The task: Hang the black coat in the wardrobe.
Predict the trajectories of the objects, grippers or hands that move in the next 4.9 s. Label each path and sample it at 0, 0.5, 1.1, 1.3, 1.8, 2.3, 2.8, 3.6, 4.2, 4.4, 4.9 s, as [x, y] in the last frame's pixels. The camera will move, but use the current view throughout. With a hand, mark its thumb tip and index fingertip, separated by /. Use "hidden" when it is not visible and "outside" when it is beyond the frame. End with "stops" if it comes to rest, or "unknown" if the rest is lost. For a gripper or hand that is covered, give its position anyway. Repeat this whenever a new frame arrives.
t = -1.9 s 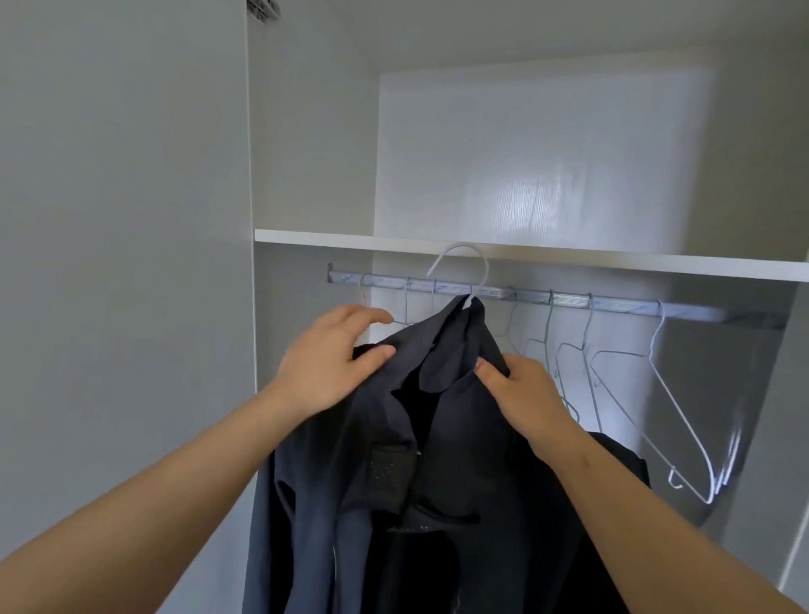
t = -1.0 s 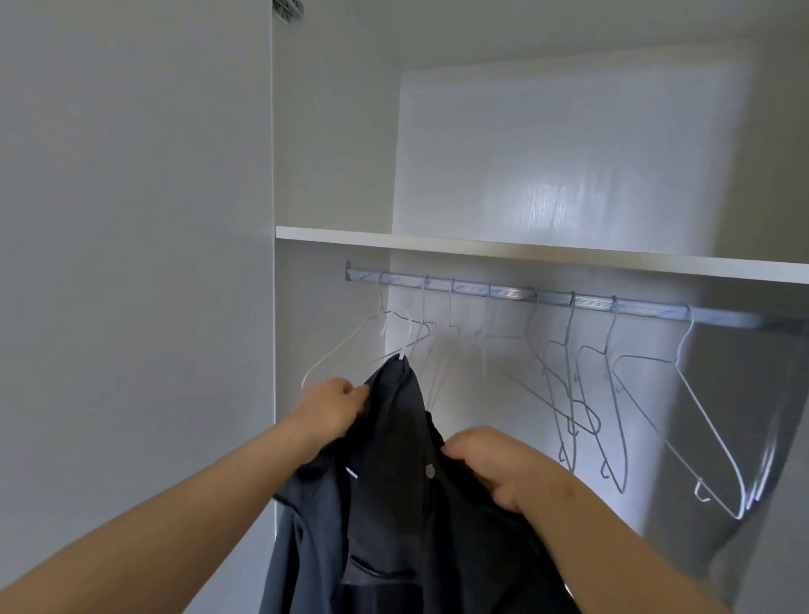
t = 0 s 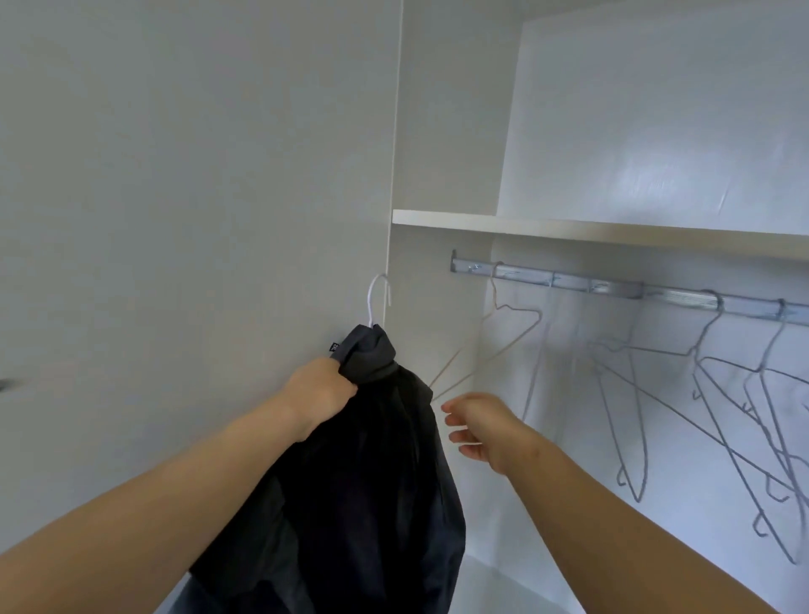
black hooded coat: [354, 494] [350, 453] [374, 435] [379, 429] [382, 438] [439, 405] [469, 369] [468, 371] [473, 385] stops
white clothes hanger: [370, 317] [379, 320] [376, 320] [377, 318] [391, 322] [440, 285] [469, 265] [457, 283] stops
pink clothes hanger: [487, 339] [487, 339] [492, 336] [494, 332] [489, 340] [500, 342] [527, 335] [520, 334] [567, 342] [597, 354] [548, 355]
left hand: [349, 386]/[352, 388] [361, 385]/[363, 379] [363, 386]/[369, 379] [363, 383]/[372, 378] [378, 381]/[380, 376] [423, 335]/[423, 332] [454, 307]/[450, 311] [448, 322]/[444, 328] [505, 349]/[510, 340] [540, 371]/[549, 367] [641, 457]/[657, 458]
right hand: [450, 409]/[443, 411] [451, 392]/[445, 389] [434, 377]/[433, 378] [433, 371]/[433, 366] [479, 399]/[471, 391] [503, 373]/[493, 373] [511, 372]/[503, 374] [511, 362]/[505, 361] [563, 382]/[547, 373] [587, 393]/[576, 386] [667, 491]/[660, 486]

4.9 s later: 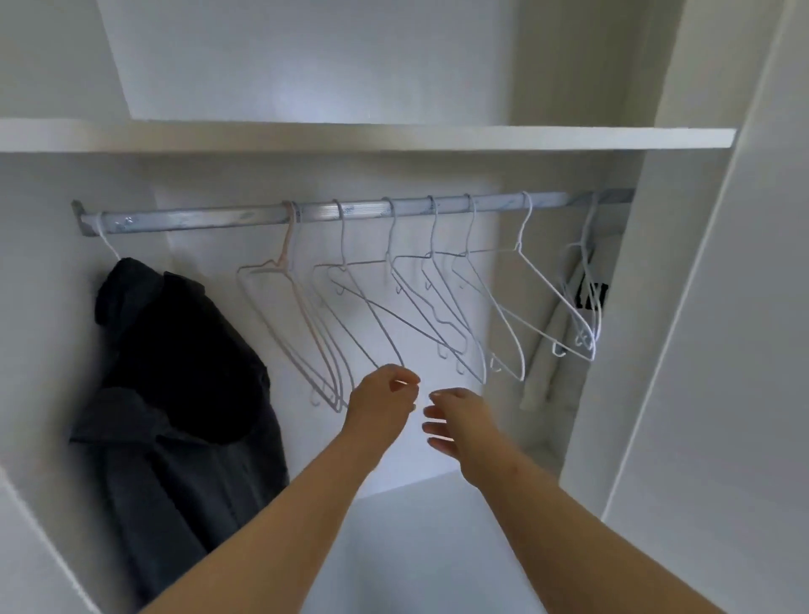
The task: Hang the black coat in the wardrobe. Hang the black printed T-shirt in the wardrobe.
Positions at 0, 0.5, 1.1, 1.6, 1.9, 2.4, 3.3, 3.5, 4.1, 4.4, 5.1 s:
left hand: [410, 382]/[422, 377] outside unknown
right hand: [434, 400]/[429, 399] outside unknown

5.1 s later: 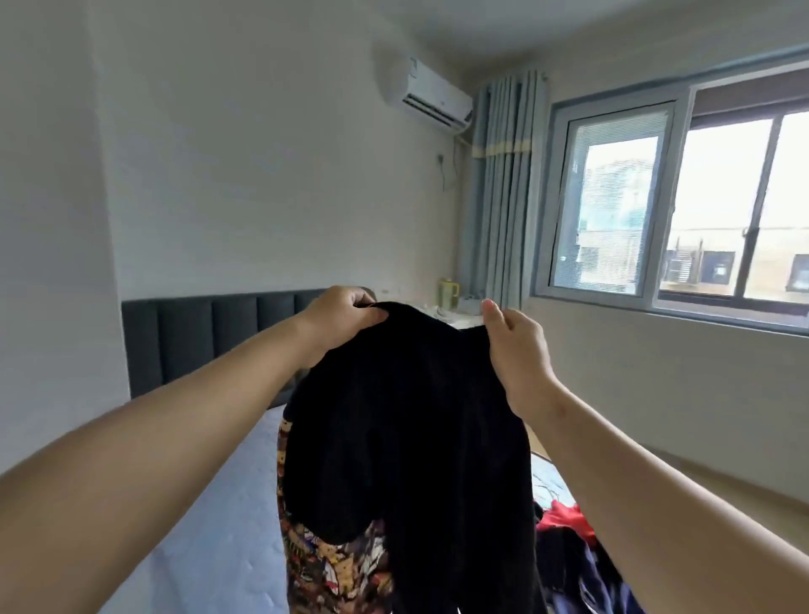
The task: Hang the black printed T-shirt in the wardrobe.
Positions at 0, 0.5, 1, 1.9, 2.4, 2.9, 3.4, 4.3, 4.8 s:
black T-shirt with bear print: [404, 462] outside hidden hidden hidden hidden hidden hidden hidden
left hand: [389, 307]/[382, 318] outside unknown
right hand: [487, 298]/[505, 336] [11, 500]/[27, 508] unknown

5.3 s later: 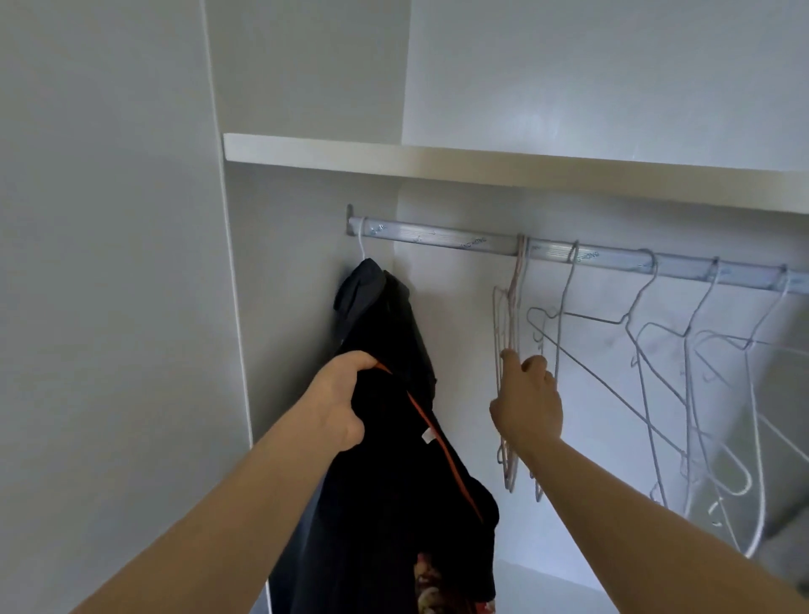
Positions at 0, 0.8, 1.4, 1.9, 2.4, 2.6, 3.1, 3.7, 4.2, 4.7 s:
pink clothes hanger: [509, 354] [508, 349] [482, 344] [485, 345] [482, 351] [489, 373] [605, 455] [744, 589] outside outside
black T-shirt with bear print: [398, 506] [404, 492] [408, 493] [407, 504] [417, 517] [442, 560] outside outside outside outside
left hand: [390, 367]/[397, 378] [404, 363]/[408, 373] [403, 363]/[406, 373] [410, 370]/[413, 380] [421, 378]/[426, 386] [450, 415]/[457, 426] [575, 491]/[602, 493] [520, 467]/[539, 487] [497, 396]/[501, 385] [618, 495]/[614, 476]
right hand: [507, 398]/[506, 356] [546, 377]/[533, 353] [513, 344]/[516, 347] [513, 382]/[517, 396] [515, 400]/[517, 423] [555, 454]/[583, 490] [704, 587]/outside outside outside [777, 593]/outside

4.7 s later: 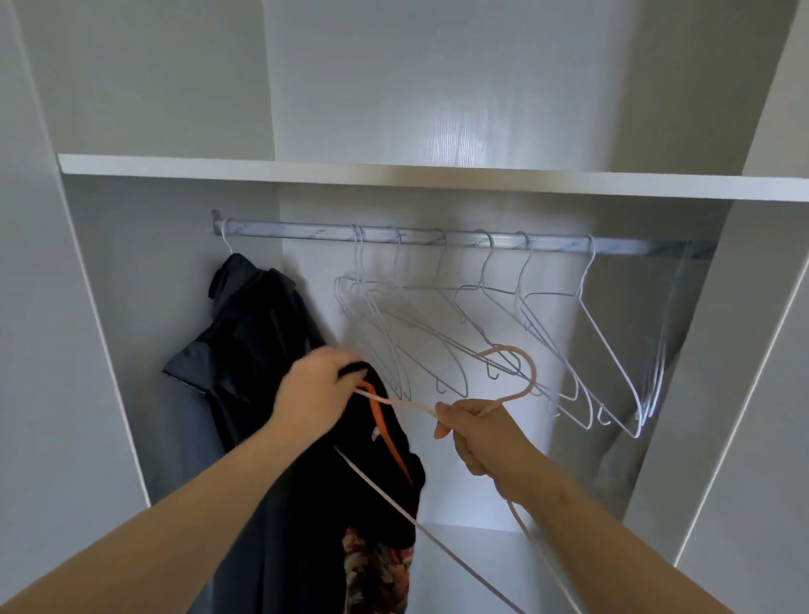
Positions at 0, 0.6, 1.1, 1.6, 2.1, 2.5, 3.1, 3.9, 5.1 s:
pink clothes hanger: [442, 449] [492, 426] [488, 328] [397, 293] [351, 293] [349, 297] [423, 331] [511, 354] [469, 341]
black T-shirt with bear print: [335, 500] [409, 506] [417, 450] [335, 436] [335, 445] [342, 449] [377, 476] [441, 492] [435, 502]
left hand: [358, 370]/[363, 362] [445, 388]/[438, 382] [431, 298]/[419, 297] [332, 277]/[319, 274] [290, 286]/[280, 293] [287, 290]/[289, 300] [366, 324]/[360, 334] [449, 347]/[446, 345] [411, 340]/[394, 355]
right hand: [436, 404]/[435, 434] [477, 375]/[487, 395] [433, 408]/[461, 427] [492, 415]/[515, 424] [519, 347]/[520, 354] [519, 355]/[553, 384] [479, 353]/[521, 381] [546, 303]/[534, 351] [513, 345]/[542, 397]

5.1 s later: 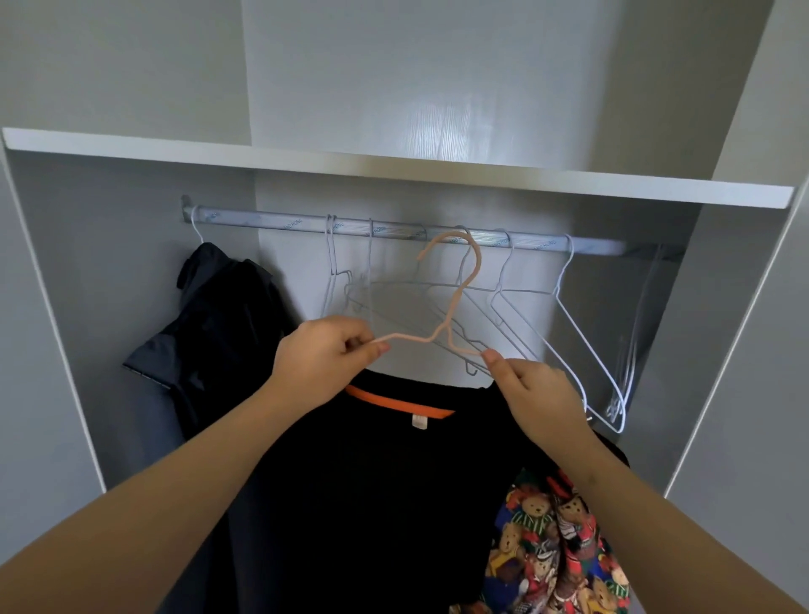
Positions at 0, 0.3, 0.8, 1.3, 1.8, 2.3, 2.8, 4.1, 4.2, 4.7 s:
pink clothes hanger: [442, 342] [408, 364] [334, 385] [279, 295] [252, 240] [241, 262] [240, 279] hidden hidden hidden
black T-shirt with bear print: [404, 506] [386, 519] [362, 507] [285, 417] [241, 348] [225, 362] [218, 380] hidden hidden hidden
left hand: [384, 340]/[366, 355] [362, 363]/[343, 375] [271, 384]/[269, 389] [223, 326]/[228, 331] [205, 289]/[202, 289] [195, 290]/[198, 288] [188, 306]/[194, 301] outside outside unknown
right hand: [486, 346]/[514, 399] [440, 388]/[482, 418] [352, 416]/[345, 440] [280, 319]/[269, 337] [258, 252]/[247, 261] [242, 277]/[231, 286] [231, 284]/[228, 297] outside outside unknown

